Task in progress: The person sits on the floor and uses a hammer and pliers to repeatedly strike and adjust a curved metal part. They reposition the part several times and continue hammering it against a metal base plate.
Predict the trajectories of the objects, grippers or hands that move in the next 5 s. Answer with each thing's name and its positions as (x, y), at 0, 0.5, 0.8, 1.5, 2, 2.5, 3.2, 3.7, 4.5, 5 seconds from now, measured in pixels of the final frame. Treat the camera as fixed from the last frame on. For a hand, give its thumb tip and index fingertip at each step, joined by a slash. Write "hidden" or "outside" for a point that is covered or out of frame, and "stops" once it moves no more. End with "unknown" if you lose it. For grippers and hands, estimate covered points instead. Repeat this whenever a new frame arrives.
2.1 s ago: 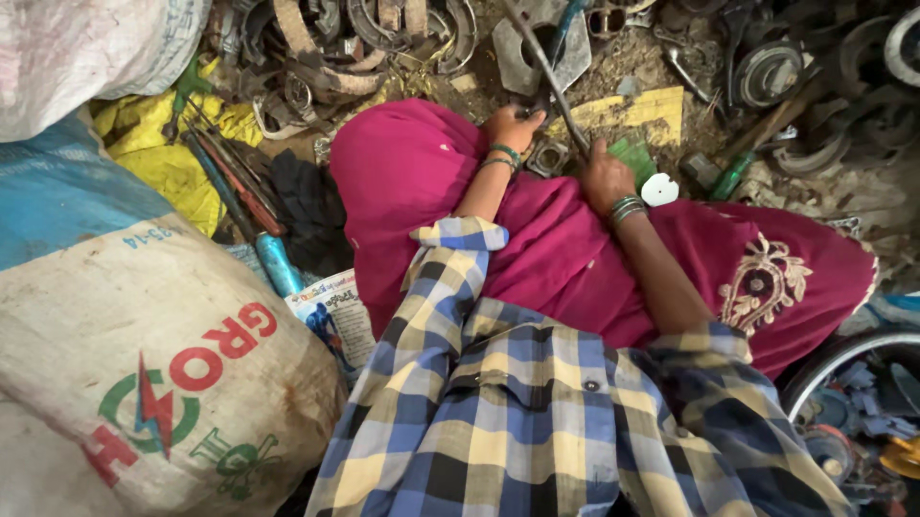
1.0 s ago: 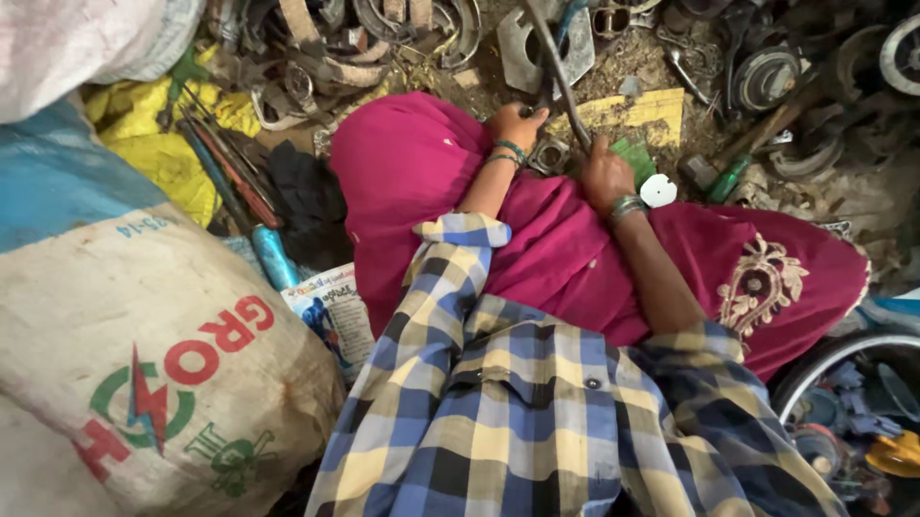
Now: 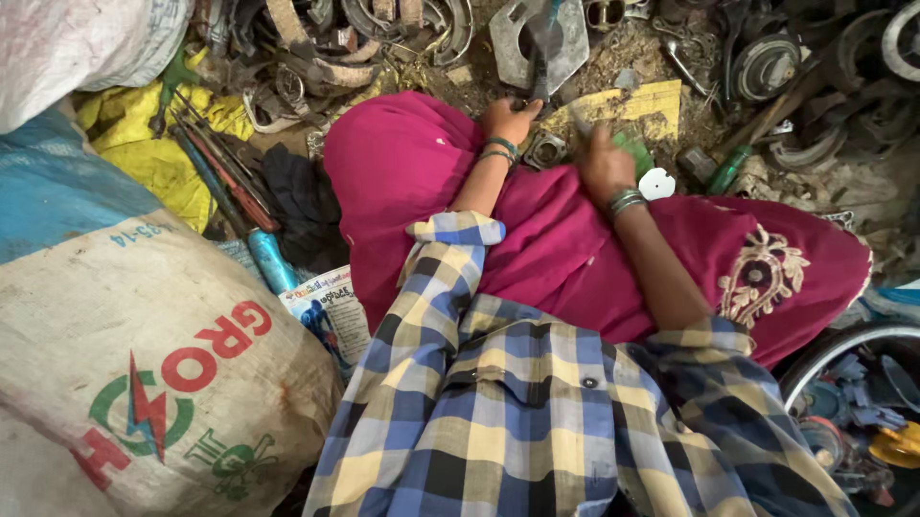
curved metal chopping blade: (553, 79) (600, 63) (624, 59) (620, 57) (630, 56) (642, 55) (546, 69) (543, 71) (645, 53) (598, 64)
right hand: (580, 123)/(598, 114) (587, 115)/(604, 105) (601, 110)/(617, 100) (592, 110)/(604, 106) (599, 114)/(614, 104) (600, 110)/(610, 106) (574, 135)/(592, 131) (572, 137)/(590, 131) (607, 114)/(619, 105) (583, 132)/(600, 131)

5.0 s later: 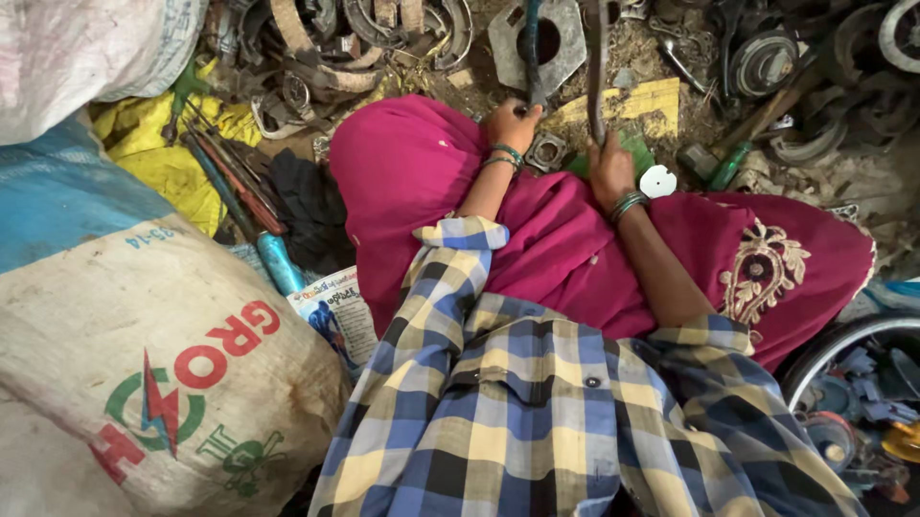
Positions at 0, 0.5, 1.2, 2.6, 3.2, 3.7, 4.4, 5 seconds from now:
curved metal chopping blade: (597, 65) (608, 68) (610, 82) (608, 101) (608, 88) stops
blue and black metal lever with bracket: (532, 55) (586, 76) (570, 94) (586, 105) (577, 104) (584, 113) (580, 111) (563, 114)
left hand: (553, 90)/(530, 92) (578, 121)/(575, 115) (584, 126)/(558, 120) (567, 134)/(571, 118) (578, 141)/(579, 123) (568, 128)/(559, 128) (586, 158)/(587, 126) (549, 114)/(546, 109)
right hand: (584, 131)/(600, 131) (596, 123)/(595, 130) (576, 144)/(574, 124) (587, 156)/(570, 155) (601, 144)/(578, 158) (564, 168)/(556, 183) (596, 147)/(579, 177) (565, 158)/(560, 176)

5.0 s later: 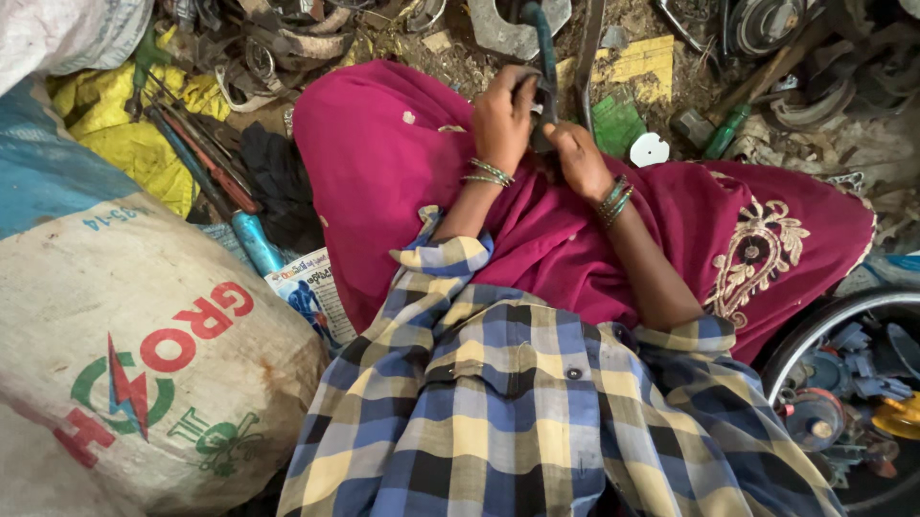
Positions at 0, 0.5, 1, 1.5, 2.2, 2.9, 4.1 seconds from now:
blue and black metal lever with bracket: (548, 79) (542, 97) (561, 65) (597, 68) (600, 64) (567, 88) (518, 90)
left hand: (532, 78)/(530, 73) (530, 79)/(533, 73) (540, 94)/(548, 89) (568, 119)/(564, 92) (582, 113)/(575, 83) (578, 83)/(557, 72) (520, 45)/(530, 70)
right hand: (552, 127)/(548, 147) (538, 144)/(536, 165) (530, 142)/(555, 148) (578, 102)/(591, 99) (598, 91)/(604, 92) (559, 108)/(555, 122) (524, 129)/(535, 138)

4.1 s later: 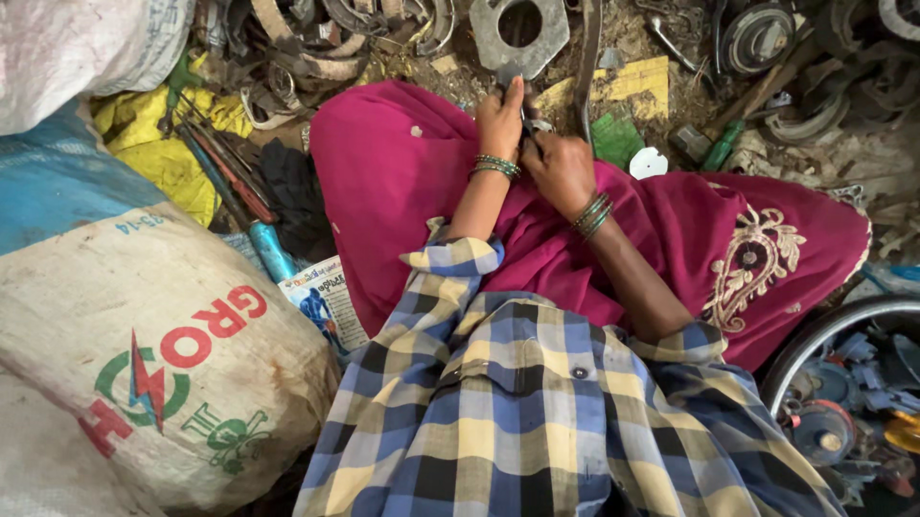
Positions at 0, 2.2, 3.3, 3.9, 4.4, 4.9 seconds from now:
blue and black metal lever with bracket: (520, 108) (563, 62) (545, 58) (508, 58) (511, 76) (550, 105)
left hand: (522, 67)/(532, 90) outside (568, 13)/(562, 52) outside/(510, 21) outside/(514, 36) (564, 37)/(577, 54)
right hand: (527, 144)/(537, 153) (572, 70)/(576, 92) (542, 87)/(565, 94) (509, 84)/(523, 99) (515, 118)/(529, 129) (578, 108)/(573, 130)

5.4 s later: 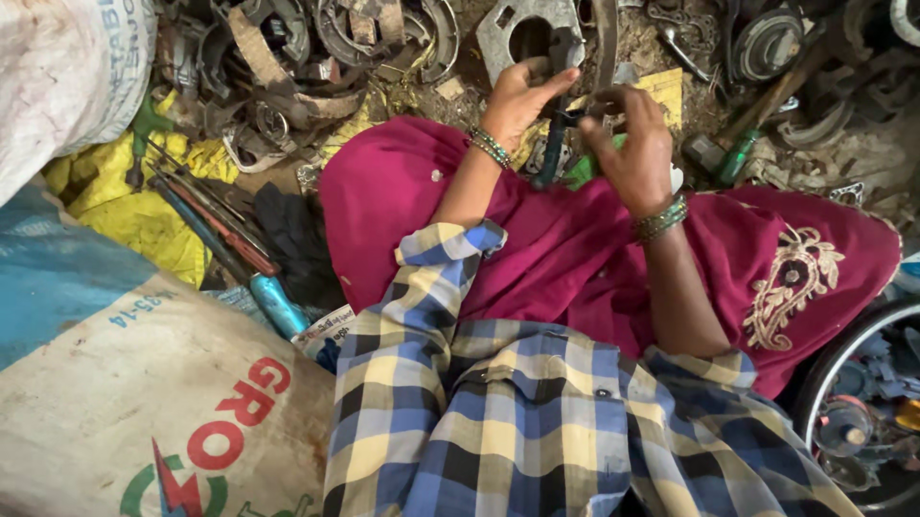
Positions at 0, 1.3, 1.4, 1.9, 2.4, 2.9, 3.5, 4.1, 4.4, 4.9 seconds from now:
curved metal chopping blade: (605, 55) (602, 80) (602, 82) (603, 75) (593, 91) (677, 79) (555, 80) (548, 78) (662, 89) (640, 56)
blue and black metal lever with bracket: (556, 122) (531, 50) (521, 50) (543, 56) (541, 79) (541, 67) (551, 70) (531, 62) (523, 67) (521, 63)
left hand: (579, 73)/(571, 70) (539, 39)/(516, 28) (543, 42)/(520, 28) (549, 59)/(531, 19) (539, 79)/(526, 64) (534, 81)/(532, 63) (514, 106)/(513, 112) (522, 104)/(521, 113) stops
right hand: (592, 118)/(606, 103) (587, 170)/(617, 147) (586, 170)/(614, 147) (586, 157)/(579, 149) (572, 176)/(589, 164) (610, 156)/(621, 156) (569, 154)/(588, 143) (564, 150)/(584, 139) (588, 130)/(606, 120) (590, 118)/(601, 113)

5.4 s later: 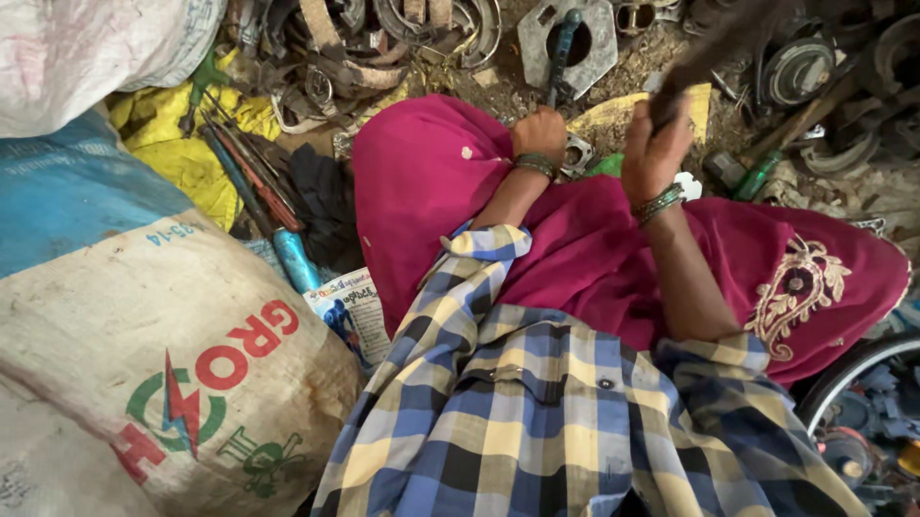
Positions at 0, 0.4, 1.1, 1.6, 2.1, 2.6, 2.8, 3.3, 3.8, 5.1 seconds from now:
curved metal chopping blade: (704, 57) (623, 62) (724, 63) (723, 69) (723, 64) (710, 56) (548, 73) (545, 71) (566, 85) (617, 55)
blue and black metal lever with bracket: (558, 65) (557, 66) (553, 71) (552, 72) (546, 69) (532, 65) stops
left hand: (557, 112)/(552, 112) (553, 109)/(553, 115) (555, 124)/(554, 131) (555, 120)/(555, 128) (550, 120)/(551, 128) (542, 118)/(541, 125) stops
right hand: (635, 111)/(643, 107) (611, 122)/(624, 119) (612, 111)/(628, 102) (610, 114)/(628, 105) (609, 114)/(622, 109) (610, 112)/(625, 101) (573, 141)/(594, 126) (583, 128)/(596, 115) (582, 123)/(601, 115) (598, 107)/(611, 99)

